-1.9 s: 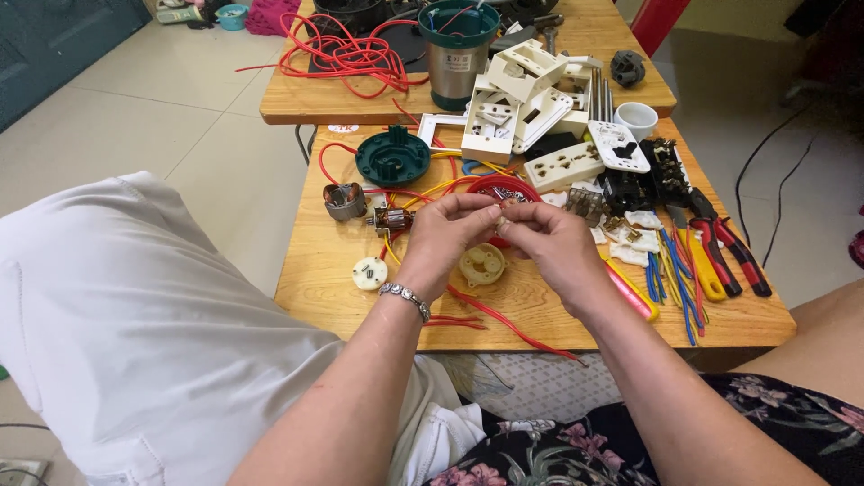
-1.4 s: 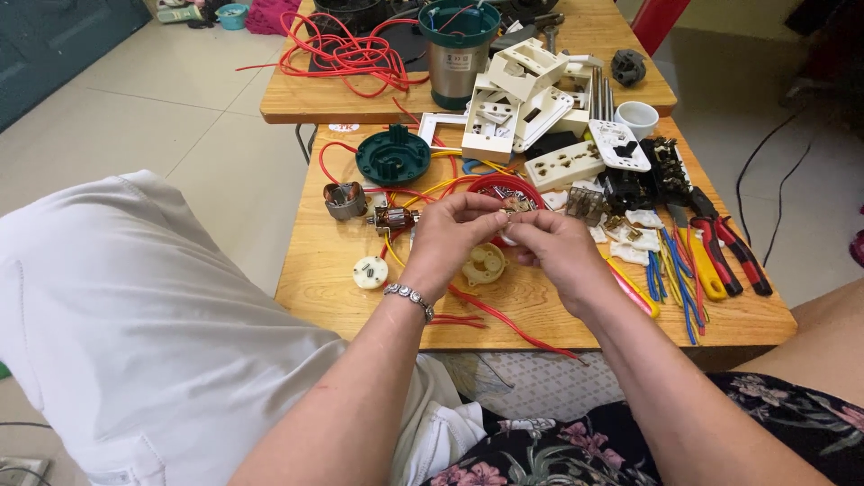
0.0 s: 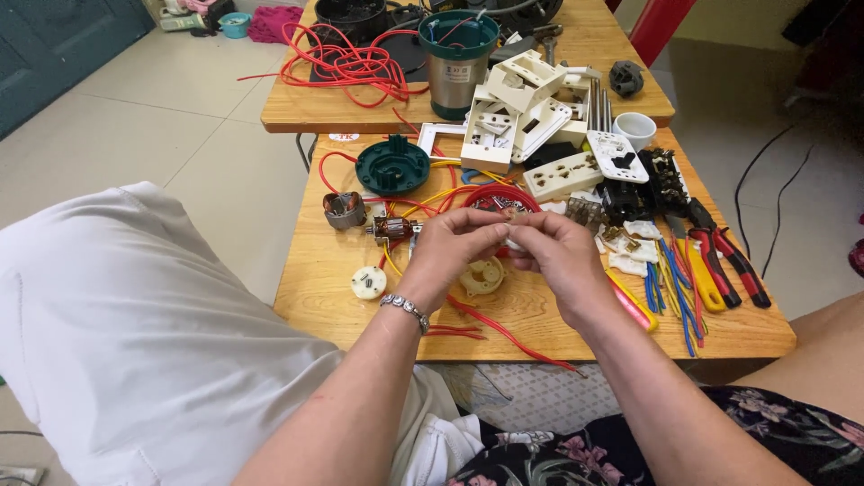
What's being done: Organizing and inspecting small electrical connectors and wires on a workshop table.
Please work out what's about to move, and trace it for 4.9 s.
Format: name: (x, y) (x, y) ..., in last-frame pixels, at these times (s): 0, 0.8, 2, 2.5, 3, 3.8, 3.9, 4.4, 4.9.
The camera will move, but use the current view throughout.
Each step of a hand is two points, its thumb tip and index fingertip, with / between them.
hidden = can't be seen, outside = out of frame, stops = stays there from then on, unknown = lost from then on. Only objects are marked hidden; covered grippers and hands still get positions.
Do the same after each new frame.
small white plastic connector: (513, 242) (508, 231) (511, 231) (507, 240) (508, 242) (510, 233) (508, 233) (508, 227) (506, 225)
right hand: (507, 232)/(509, 226) (510, 236)/(509, 235) (511, 242)/(507, 232) (509, 245)/(508, 253) (508, 239)/(508, 235) (506, 236)/(506, 238) (506, 234)/(507, 240) (511, 226)/(515, 223) (509, 239)/(507, 224)

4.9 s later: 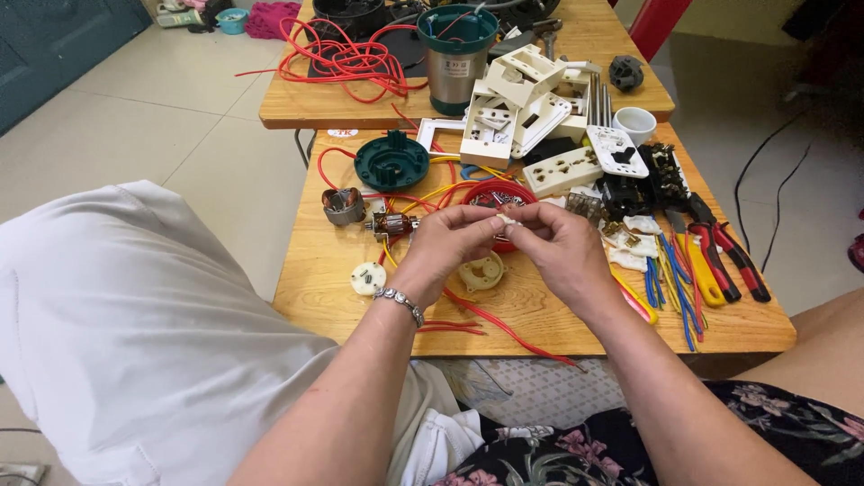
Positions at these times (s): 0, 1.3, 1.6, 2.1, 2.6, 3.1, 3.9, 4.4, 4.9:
small white plastic connector: (506, 221) (511, 232) (513, 233) (509, 243) (507, 231) (507, 228) (514, 227) (528, 216) (511, 223)
left hand: (503, 224)/(495, 213) (502, 228)/(495, 224) (505, 231)/(496, 224) (508, 241)/(504, 224) (506, 235)/(501, 222) (503, 221)/(497, 217) (515, 233)/(507, 216) (498, 209)/(494, 191) (495, 212)/(493, 200)
right hand: (509, 235)/(506, 220) (505, 244)/(505, 231) (502, 243)/(506, 242) (515, 240)/(513, 246) (508, 236)/(508, 233) (503, 235)/(505, 229) (517, 228)/(516, 232) (540, 210)/(537, 219) (516, 222)/(517, 218)

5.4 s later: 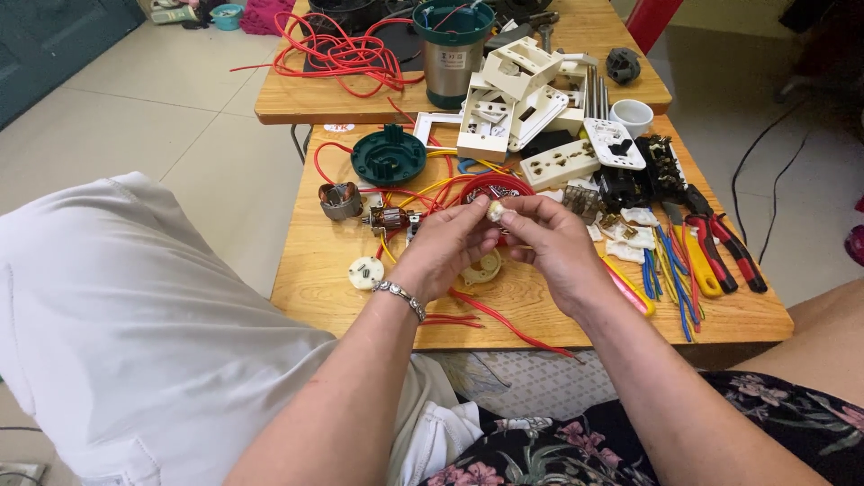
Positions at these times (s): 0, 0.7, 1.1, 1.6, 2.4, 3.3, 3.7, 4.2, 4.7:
small white plastic connector: (498, 213) (502, 217) (507, 213) (506, 220) (506, 234) (506, 222) stops
left hand: (488, 197)/(494, 208) (489, 201)/(494, 216) (504, 212)/(501, 206) (506, 223)/(500, 207) (509, 224)/(503, 202) (503, 221)/(497, 204) (508, 222)/(502, 203) stops
right hand: (500, 216)/(502, 205) (501, 223)/(503, 212) (510, 220)/(517, 218) (505, 229)/(507, 236) (509, 228)/(507, 235) (503, 227)/(502, 227) (517, 219)/(513, 230) (509, 217)/(514, 212) (508, 224)/(510, 224)

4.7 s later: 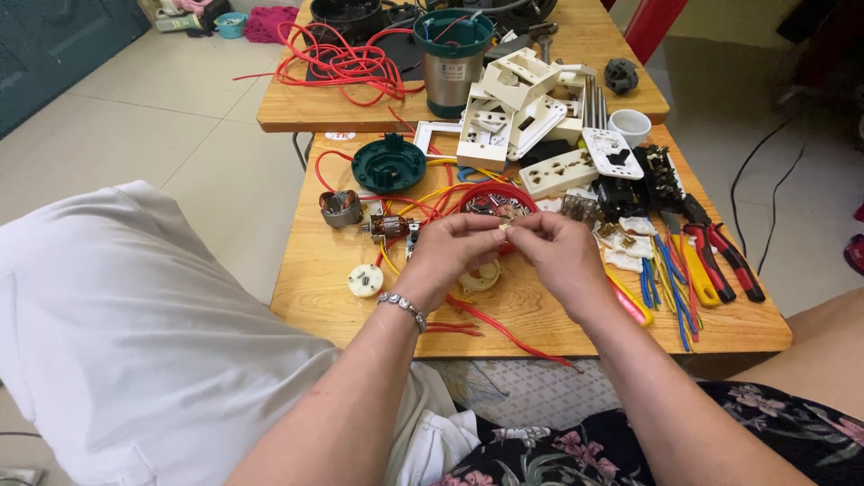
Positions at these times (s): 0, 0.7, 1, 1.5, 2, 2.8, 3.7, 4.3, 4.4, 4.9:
small white plastic connector: (505, 229) (550, 214) (523, 232) (518, 237) (515, 237) (507, 225) (503, 230) (505, 234) (507, 243) (498, 227)
small cream plastic gear: (504, 227) (486, 274) (486, 274) (486, 274) (487, 274) (482, 221) (499, 228) (501, 230) (502, 233) hidden
left hand: (505, 236)/(497, 220) (410, 169)/(402, 160) (421, 220)/(422, 201) (431, 255)/(447, 233) (472, 275)/(478, 260) (479, 221)/(480, 219) (506, 235)/(497, 217) (503, 233)/(496, 213) (506, 238)/(499, 214) (496, 219)/(494, 220)
right hand: (507, 233)/(509, 233) (556, 203)/(556, 216) (527, 224)/(531, 235) (518, 232)/(522, 238) (515, 233)/(518, 241) (510, 224)/(515, 221) (500, 232)/(504, 227) (503, 233)/(510, 236) (502, 236)/(509, 240) (495, 234)/(500, 226)

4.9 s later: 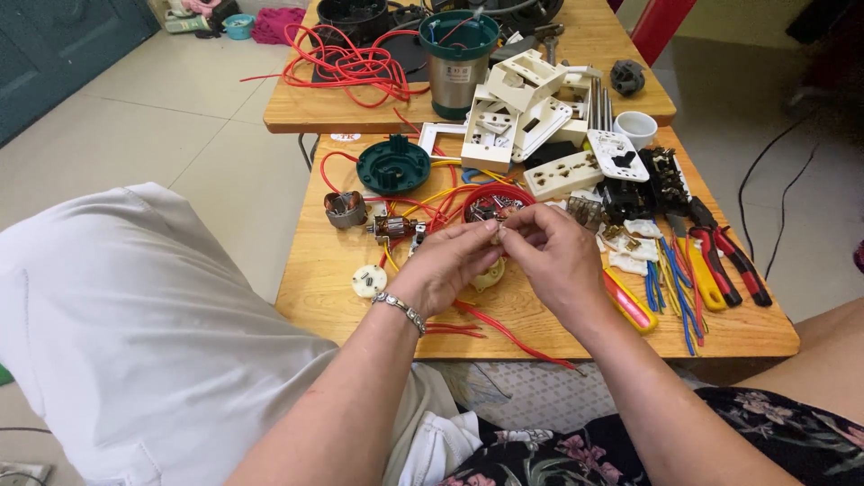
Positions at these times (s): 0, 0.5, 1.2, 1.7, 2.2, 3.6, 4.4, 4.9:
left hand: (499, 221)/(497, 222) (505, 231)/(500, 220) (505, 230)/(500, 219) (501, 226)/(500, 229) (497, 227)/(493, 220) (504, 234)/(496, 221) (490, 226)/(486, 220) (504, 242)/(499, 227)

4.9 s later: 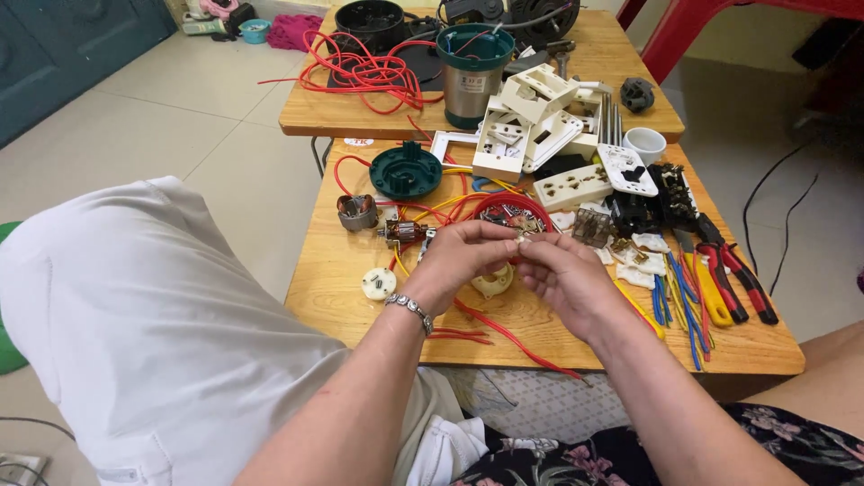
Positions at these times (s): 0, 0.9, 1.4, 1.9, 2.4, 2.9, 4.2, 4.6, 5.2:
left hand: (518, 249)/(513, 234) (515, 236)/(509, 223) (518, 229)/(514, 213) (502, 224)/(503, 220) (510, 229)/(509, 221) (517, 231)/(519, 224) (525, 251)/(520, 229) (516, 242)/(515, 238) (523, 246)/(524, 230)
right hand: (520, 246)/(524, 242) (513, 252)/(517, 243) (536, 235)/(532, 248) (521, 243)/(518, 230) (523, 248)/(518, 233) (524, 240)/(529, 233) (523, 246)/(530, 239) stops

